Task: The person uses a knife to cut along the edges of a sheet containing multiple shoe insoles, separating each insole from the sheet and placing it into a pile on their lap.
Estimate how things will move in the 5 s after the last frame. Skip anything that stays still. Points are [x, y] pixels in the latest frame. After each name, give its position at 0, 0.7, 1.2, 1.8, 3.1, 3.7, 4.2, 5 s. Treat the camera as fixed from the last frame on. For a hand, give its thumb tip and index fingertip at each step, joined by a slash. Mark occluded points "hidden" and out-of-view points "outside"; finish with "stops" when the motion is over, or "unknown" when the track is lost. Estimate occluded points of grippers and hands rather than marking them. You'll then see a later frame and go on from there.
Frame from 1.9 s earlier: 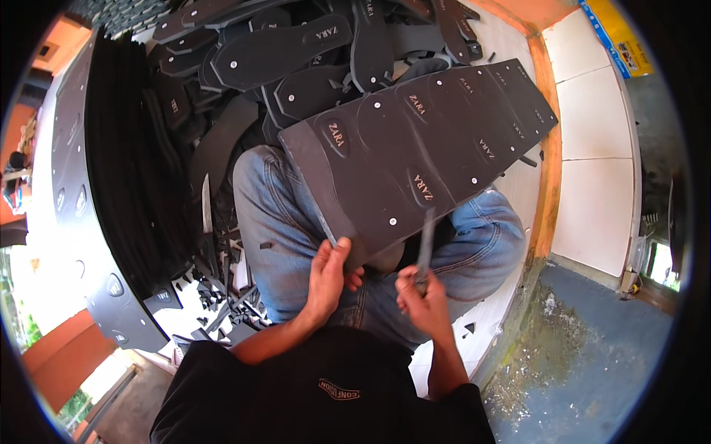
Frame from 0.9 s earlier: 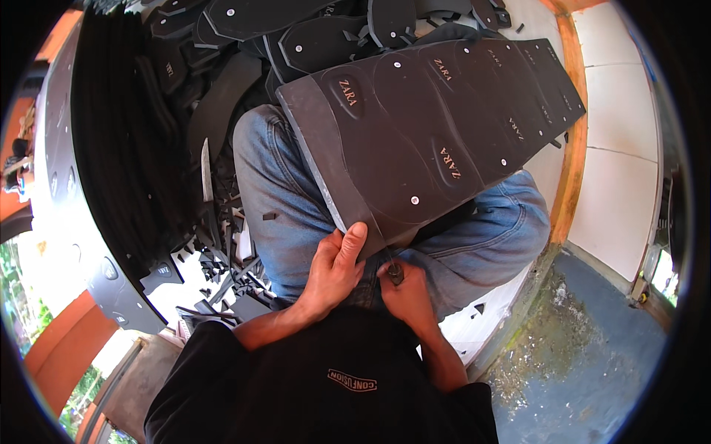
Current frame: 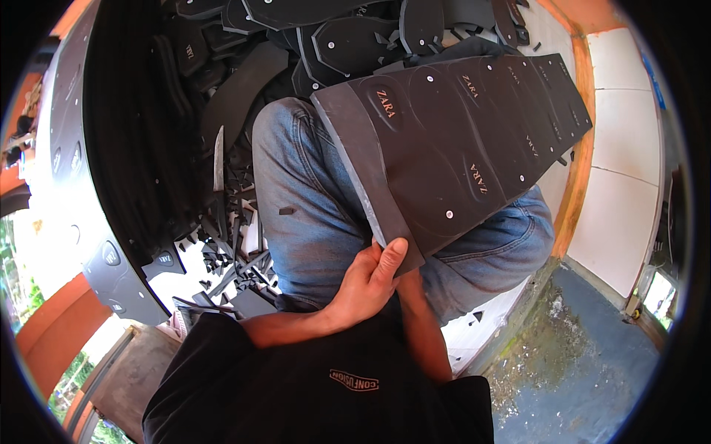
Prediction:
large black ZARA insole sheet: [455, 142] [461, 139] [482, 123] stops
cutting knife with gray handle: hidden hidden [348, 66] [455, 209] [401, 199] [430, 189] [426, 184] [435, 192]
long knife with black handle: [219, 178] [219, 178] [219, 178] [220, 176] [389, 178] [364, 173] [368, 160] [332, 147]
long black foam edge strip: [364, 178] [367, 178] [369, 187] [181, 117] stops
left hand: [405, 237]/[408, 260] [404, 237]/[408, 260] [396, 292]/[400, 299] [231, 217]/[213, 206] [347, 219]/[346, 228] [327, 212]/[330, 215] [336, 214]/[336, 215] [308, 187]/[301, 177]
right hand: [374, 234]/[379, 218] [375, 200]/[376, 187] [344, 114]/[342, 115] [427, 247]/[427, 234] [415, 223]/[418, 227] [440, 218]/[440, 221] [434, 212]/[433, 217] [440, 211]/[427, 222]

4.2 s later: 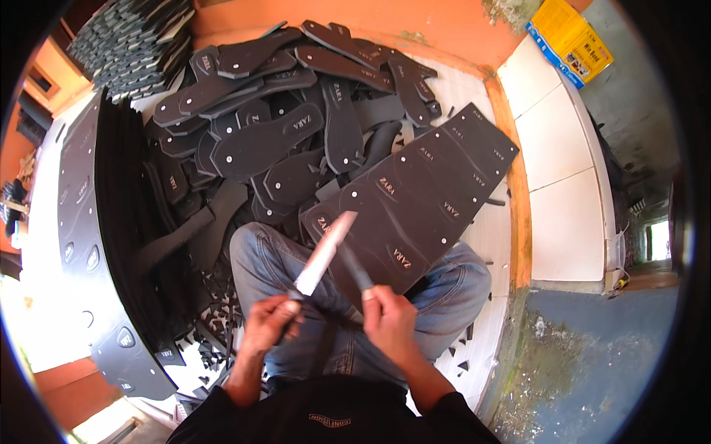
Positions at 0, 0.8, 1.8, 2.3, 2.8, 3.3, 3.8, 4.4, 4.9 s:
large black ZARA insole sheet: [411, 203] [411, 203] [411, 203] [390, 235] [383, 248] [381, 249] [376, 250] [373, 251] [370, 252]
cutting knife with gray handle: [359, 272] [368, 276] [442, 297] [408, 336] [390, 361] [378, 352] [373, 342] hidden hidden
long knife with black handle: [317, 264] [290, 259] hidden hidden hidden hidden hidden hidden hidden
left hand: [297, 306]/[299, 309] [275, 290]/[270, 284] [289, 301]/[293, 292] [327, 299]/[331, 296] [326, 308]/[332, 307] [326, 311]/[330, 304] stops
right hand: [368, 291]/[372, 295] [375, 290]/[368, 300] [427, 312]/[435, 291] [387, 358]/[391, 350] [384, 371]/[382, 367] [375, 362]/[373, 360] [365, 348]/[368, 348] [349, 327]/[352, 306] [345, 308]/[347, 289]

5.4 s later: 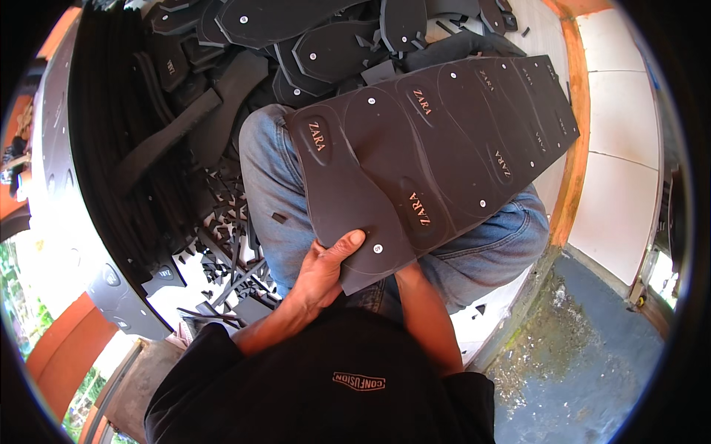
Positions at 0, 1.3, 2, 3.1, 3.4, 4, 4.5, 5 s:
large black ZARA insole sheet: [433, 162] [480, 128] stops
cutting knife with gray handle: hidden [342, 78] [464, 252] [433, 160] [545, 146] [473, 227] [453, 220] [454, 260]
black ZARA insole: hidden [325, 208] [356, 186] [387, 282] [403, 232] [410, 158] [397, 162] [387, 197]
left hand: [359, 232]/[363, 221] [321, 269]/[326, 250] [258, 141]/[266, 127] [410, 233]/[408, 236] [369, 170]/[384, 179] [445, 167]/[451, 187] [435, 179]/[436, 189] [415, 235]/[413, 241]
right hand: [363, 206]/[372, 187] [317, 128]/[317, 142] [433, 265]/[426, 272] [414, 200]/[417, 189] [490, 170]/[482, 173] [462, 233]/[465, 254] [445, 222]/[444, 236] [444, 265]/[448, 280]

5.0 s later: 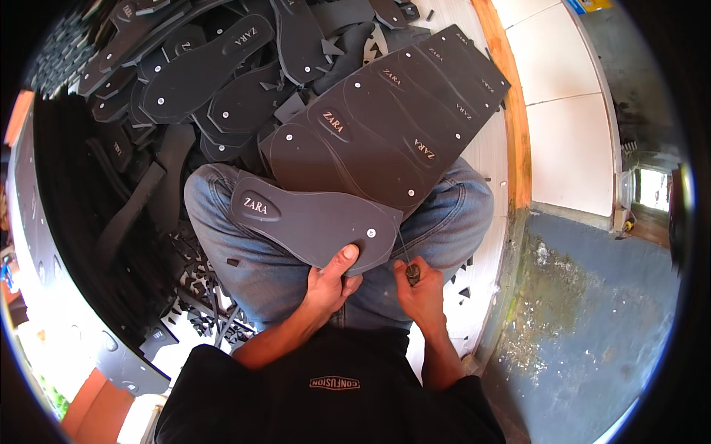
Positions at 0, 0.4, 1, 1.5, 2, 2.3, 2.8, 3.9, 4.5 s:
large black ZARA insole sheet: [389, 122] [389, 122] [389, 122] [389, 122] [389, 122] [389, 122] [389, 122] [369, 161] [360, 165]
cutting knife with gray handle: [407, 258] [406, 199] [366, 261] [349, 228] [420, 265] [400, 264] [421, 231] [381, 279] [371, 278]
black ZARA insole: [317, 220] [303, 239] [295, 291] [312, 300] [306, 200] [316, 213] [304, 153] hidden hidden
left hand: [351, 246]/[355, 252] [336, 278]/[341, 271] [284, 210]/[290, 217] [329, 236]/[322, 237] [352, 230]/[350, 217] [358, 243]/[358, 238] [354, 240]/[349, 217] [310, 233]/[317, 231] [310, 239]/[318, 243]
right hand: [399, 265]/[407, 278] [379, 224]/[380, 240] [352, 267]/[370, 276] [343, 236]/[354, 240] [406, 258]/[415, 271] [395, 275]/[405, 285] [407, 244]/[415, 258] [384, 299]/[380, 294] [372, 289]/[376, 294]

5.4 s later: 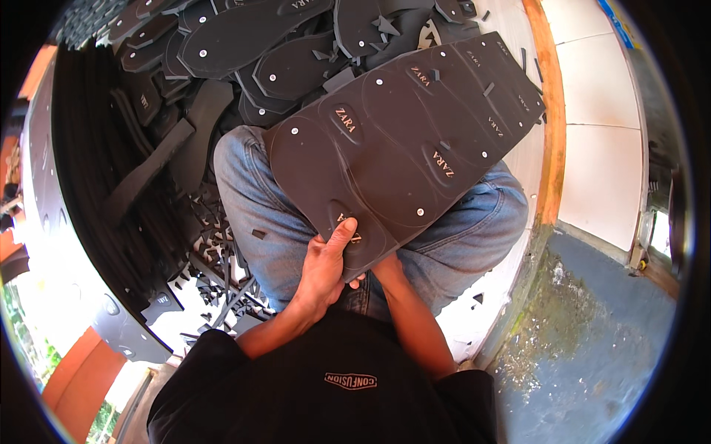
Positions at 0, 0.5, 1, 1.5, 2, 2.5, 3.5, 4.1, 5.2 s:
large black ZARA insole sheet: [402, 150] [402, 150] [438, 120] stops
cutting knife with gray handle: hidden hidden [335, 107] [424, 243] [412, 216] [540, 186] [419, 227] [416, 269] [436, 180]
black ZARA insole: hidden hidden [275, 228] [343, 275] [359, 288] [395, 136] [346, 216] [327, 220] [352, 284]
left hand: [353, 218]/[357, 235] [347, 219]/[354, 239] [287, 297]/[298, 291] [353, 202]/[354, 210] [390, 231]/[387, 229] [402, 219]/[399, 205] [365, 264]/[370, 266] [264, 147]/[279, 146] [380, 209]/[391, 223]
right hand: [350, 229]/[352, 215] [351, 189]/[359, 174] [312, 147]/[313, 161] [402, 255]/[408, 267] [404, 220]/[412, 221] [484, 188]/[482, 210] [414, 239]/[416, 239] [402, 269]/[397, 278] [408, 219]/[408, 231]

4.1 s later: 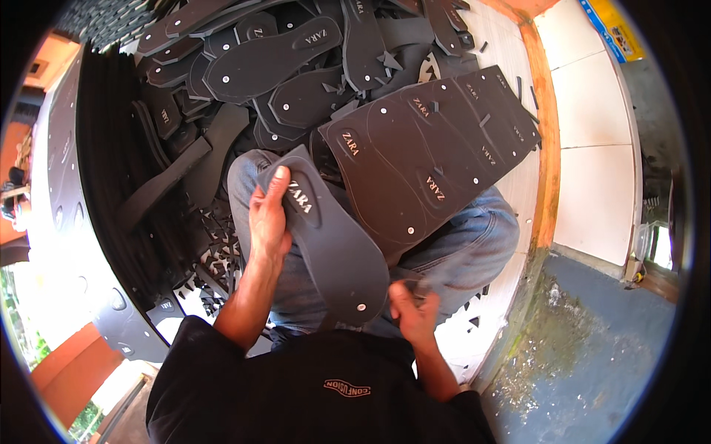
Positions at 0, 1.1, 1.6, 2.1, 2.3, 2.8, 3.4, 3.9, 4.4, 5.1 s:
large black ZARA insole sheet: [428, 153] [428, 153] [428, 153] [428, 153] [428, 153] [428, 153] [428, 162] [410, 191] [398, 193] [392, 192]
cutting knife with gray handle: [411, 286] [429, 203] [451, 253] [412, 284] [401, 262] [439, 259] [431, 281] [402, 303] [395, 296] hidden
black ZARA insole: [330, 239] [351, 296] [350, 206] [337, 226] [334, 231] hidden hidden hidden hidden hidden
left hand: [277, 169]/[289, 170] [378, 228]/[388, 243] [391, 229]/[395, 232] [374, 259]/[374, 254] [373, 274]/[371, 263] outside [372, 225]/[374, 225] [344, 254]/[350, 256] [343, 262]/[349, 265] [339, 263]/[346, 269]
right hand: [398, 286]/[393, 294] [403, 238]/[403, 249] [426, 260]/[429, 278] [408, 289]/[416, 300] [396, 268]/[402, 272] [423, 268]/[427, 278] [418, 301]/[418, 297] [399, 321]/[395, 316] [391, 303]/[388, 304] [374, 276]/[377, 257]

